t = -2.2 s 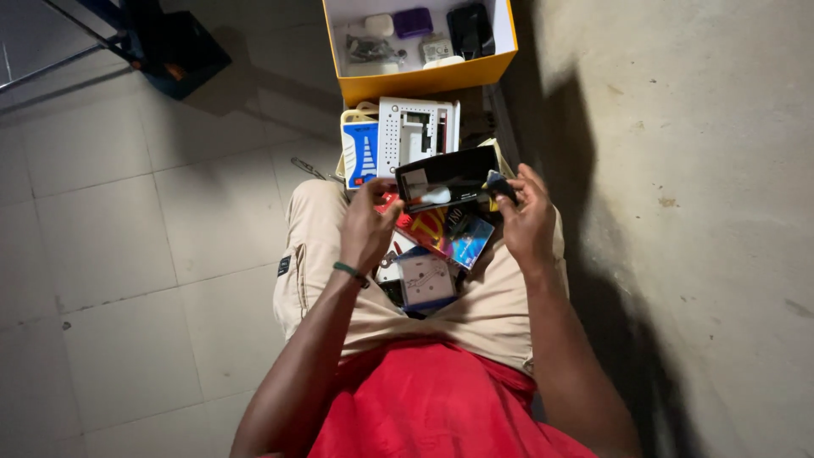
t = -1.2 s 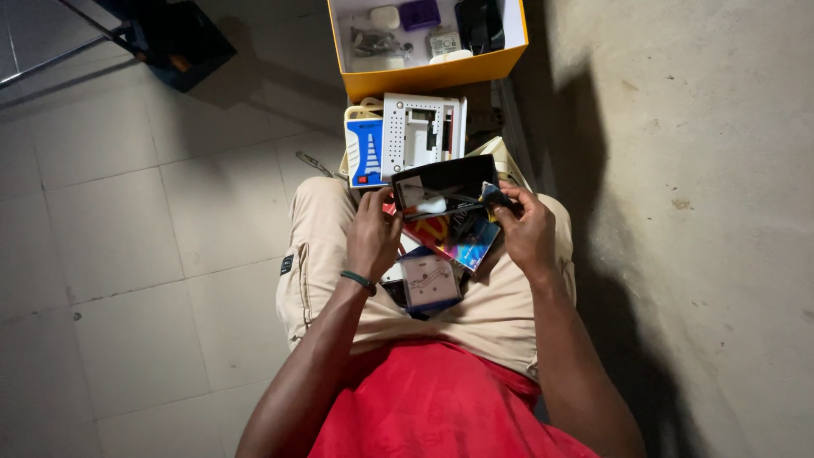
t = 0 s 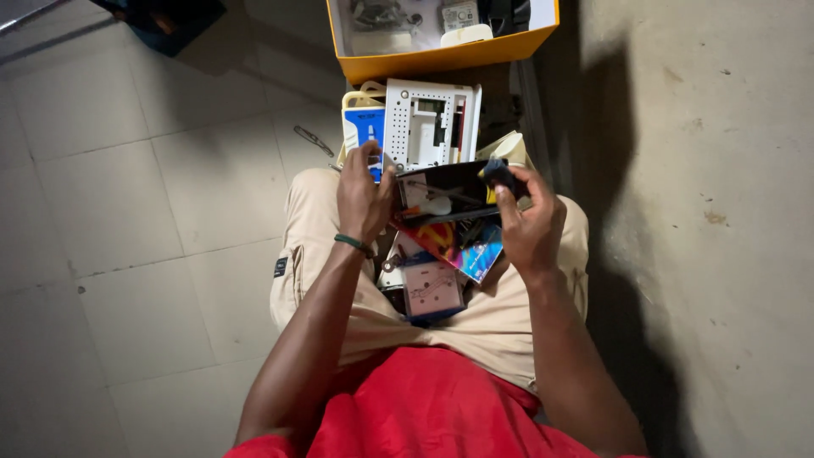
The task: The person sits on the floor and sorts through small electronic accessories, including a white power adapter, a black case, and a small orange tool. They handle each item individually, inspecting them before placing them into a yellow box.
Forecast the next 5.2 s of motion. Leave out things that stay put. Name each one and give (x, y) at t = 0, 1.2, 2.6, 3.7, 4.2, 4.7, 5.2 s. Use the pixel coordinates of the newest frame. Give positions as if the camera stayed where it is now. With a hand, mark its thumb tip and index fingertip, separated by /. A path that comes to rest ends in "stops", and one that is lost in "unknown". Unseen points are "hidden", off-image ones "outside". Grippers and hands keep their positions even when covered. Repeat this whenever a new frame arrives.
black plastic case: (449, 192) (463, 181) (449, 193) stops
small white bottle with orange cap: (431, 206) hidden (442, 227) (452, 277) (450, 285) (442, 289) (438, 296)
blue, yellow and white cloth rag: (497, 179) (523, 190) (449, 250) (476, 250) (464, 282) (439, 283) (440, 290)
left hand: (390, 167)/(374, 144) (448, 196)/(451, 179) (434, 236)/(440, 208) (434, 296)/(449, 250) (432, 296)/(442, 252) (433, 297)/(443, 252) (427, 299)/(448, 261)
right hand: (503, 187)/(508, 170) (523, 198)/(523, 181) (445, 262)/(451, 237) (476, 264)/(494, 251) (460, 312)/(475, 286) (454, 299)/(459, 279) (451, 309)/(460, 294)

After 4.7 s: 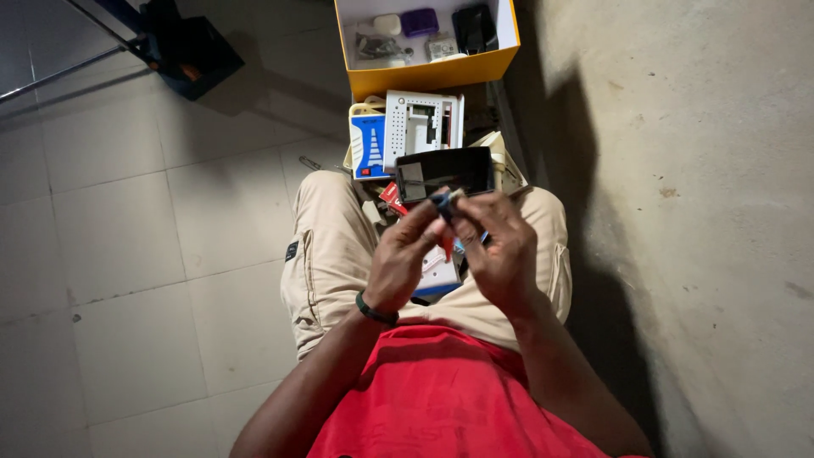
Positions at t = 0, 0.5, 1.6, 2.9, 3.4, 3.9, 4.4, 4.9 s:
small white bottle with orange cap: (446, 229) (444, 231) (444, 207) (457, 207) (460, 224) (470, 237) (465, 232) (460, 225)
blue, yellow and white cloth rag: (446, 204) (448, 206) (476, 227) (462, 195) (483, 187) (500, 192) stops
left hand: (441, 223)/(447, 192) (437, 220)/(452, 194) (428, 205)/(420, 170) (456, 230)/(453, 189) (456, 234)/(441, 209) (455, 236)/(464, 222) (451, 232)/(457, 210) (470, 237)/(443, 197)
right hand: (460, 217)/(463, 199) (458, 221)/(465, 208) (462, 226)/(456, 224) (457, 218)/(460, 200) (479, 195)/(510, 162) (497, 190)/(492, 172) (489, 196)/(485, 178) (482, 201)/(474, 181)

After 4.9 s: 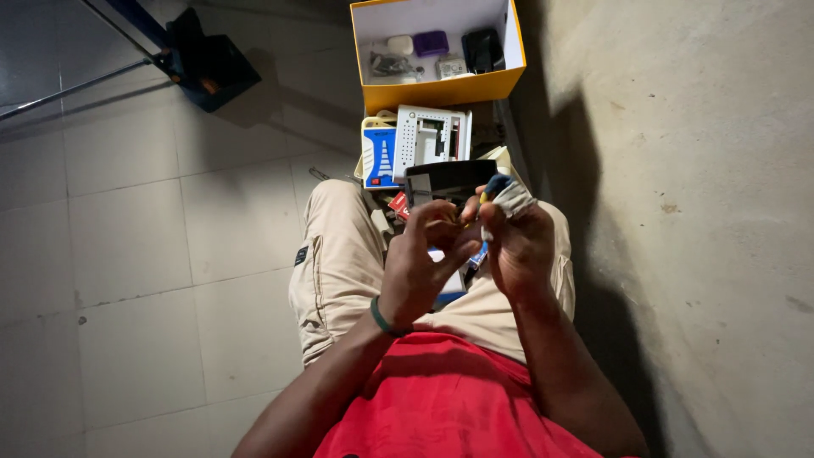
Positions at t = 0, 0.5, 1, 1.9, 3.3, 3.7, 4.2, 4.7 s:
small white bottle with orange cap: (466, 235) (461, 229) (488, 257) (454, 219) (438, 215) (439, 221) (435, 213) (443, 210)
blue, yellow and white cloth rag: (507, 198) (491, 211) (544, 196) (461, 232) (449, 223) (456, 224) (446, 226) (462, 211)
left hand: (475, 245)/(450, 207) (447, 234)/(447, 208) (472, 263)/(477, 238) (449, 237)/(453, 209) (437, 227)/(437, 204) (441, 229)/(440, 209) (431, 224)/(430, 202) (442, 224)/(448, 201)
right hand: (487, 212)/(480, 193) (469, 222)/(462, 213) (534, 192)/(516, 205) (455, 239)/(451, 222) (449, 243)/(454, 222) (459, 225)/(463, 215) (451, 241)/(454, 223) (462, 222)/(468, 200)

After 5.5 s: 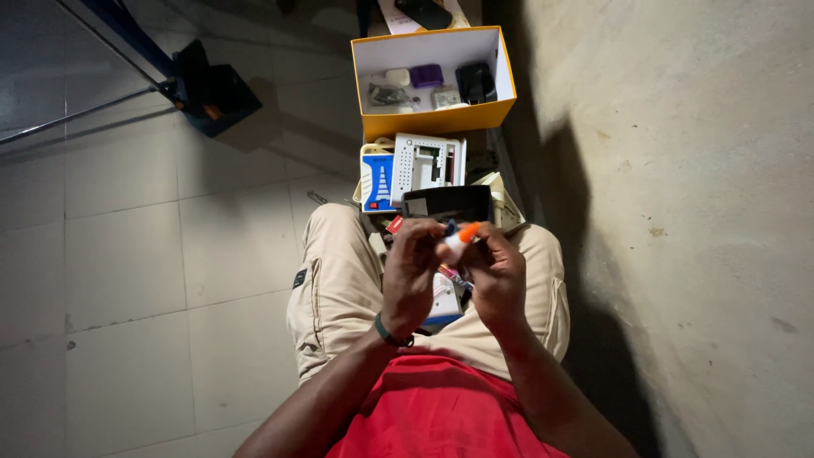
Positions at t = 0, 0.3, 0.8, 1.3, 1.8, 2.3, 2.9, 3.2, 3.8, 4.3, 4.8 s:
small white bottle with orange cap: (458, 242) (468, 250) (456, 244) (454, 259) (444, 242) (428, 223) (431, 220) (432, 191) (407, 113) (390, 117) (387, 126)
blue, yellow and white cloth rag: (455, 230) (466, 229) (471, 239) (465, 252) (460, 264) (473, 249) (486, 234) (472, 187) (426, 94) (406, 96) (381, 110)
left hand: (446, 249)/(439, 230) (455, 259)/(460, 225) (454, 257)/(459, 224) (458, 269)/(457, 247) (441, 249)/(442, 232) (429, 235)/(422, 213) (433, 224)/(426, 205) (434, 190)/(428, 174) (405, 103)/(393, 49) (388, 99)/(388, 53) (365, 86)/(374, 63)
right hand: (460, 249)/(458, 232) (472, 244)/(469, 227) (471, 241)/(466, 229) (456, 247)/(439, 231) (459, 246)/(447, 250) (489, 233)/(469, 243) (475, 225)/(475, 197) (444, 176)/(443, 161) (415, 98)/(415, 89) (395, 97)/(395, 90) (383, 113)/(381, 117)

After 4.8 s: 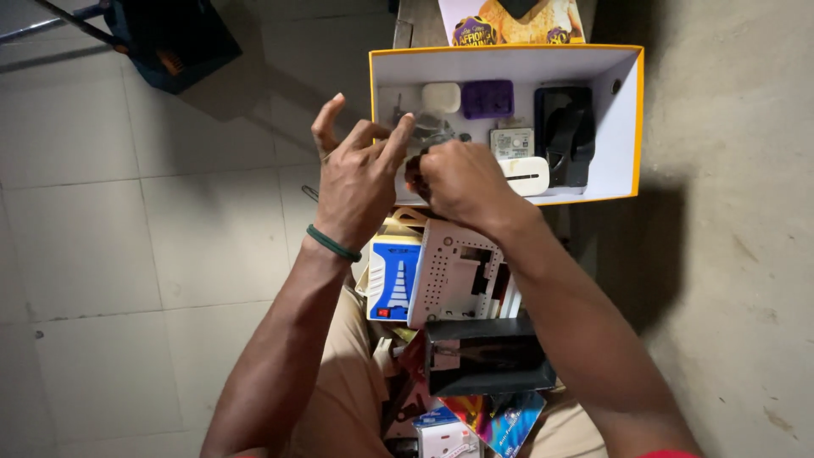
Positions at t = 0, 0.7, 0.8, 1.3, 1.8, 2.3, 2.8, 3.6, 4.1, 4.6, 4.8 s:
blue, yellow and white cloth rag: (417, 176) (443, 186) (455, 183) (496, 376) (494, 442) outside outside outside outside outside outside
left hand: (394, 147)/(413, 113) (390, 177)/(398, 145) (392, 184)/(398, 151) (502, 383)/(483, 315) (484, 436)/(487, 414) outside outside outside outside outside/(484, 454) outside
right hand: (419, 184)/(416, 186) (450, 198)/(429, 185) (441, 200)/(441, 178) (518, 391)/(481, 341) outside/(521, 449) outside outside outside outside outside/(493, 451) outside

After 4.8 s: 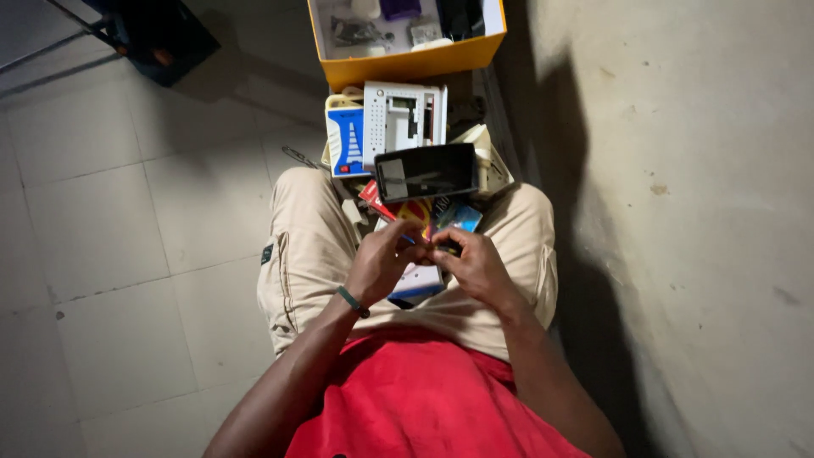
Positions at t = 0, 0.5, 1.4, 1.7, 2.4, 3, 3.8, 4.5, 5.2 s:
blue, yellow and white cloth rag: (440, 247) (446, 211) (455, 160) (458, 157) (479, 164) (423, 202) (444, 193) (435, 199) (424, 228)
slim metal tweezers: hidden hidden hidden hidden (440, 151) (418, 183) (436, 259) (426, 229) (414, 224)
left hand: (422, 250)/(421, 231) (415, 221)/(417, 201) (420, 186)/(423, 165) (420, 180)/(418, 163) (421, 170)/(427, 161) (419, 222)/(421, 198) (435, 264)/(440, 235) (428, 248)/(430, 212) (411, 234)/(425, 228)
right hand: (432, 249)/(429, 242) (457, 212)/(449, 204) (466, 159)/(463, 152) (472, 157)/(471, 151) (487, 169)/(487, 162) (427, 225)/(428, 210) (441, 202)/(449, 193) (448, 214)/(446, 194) (433, 250)/(434, 227)

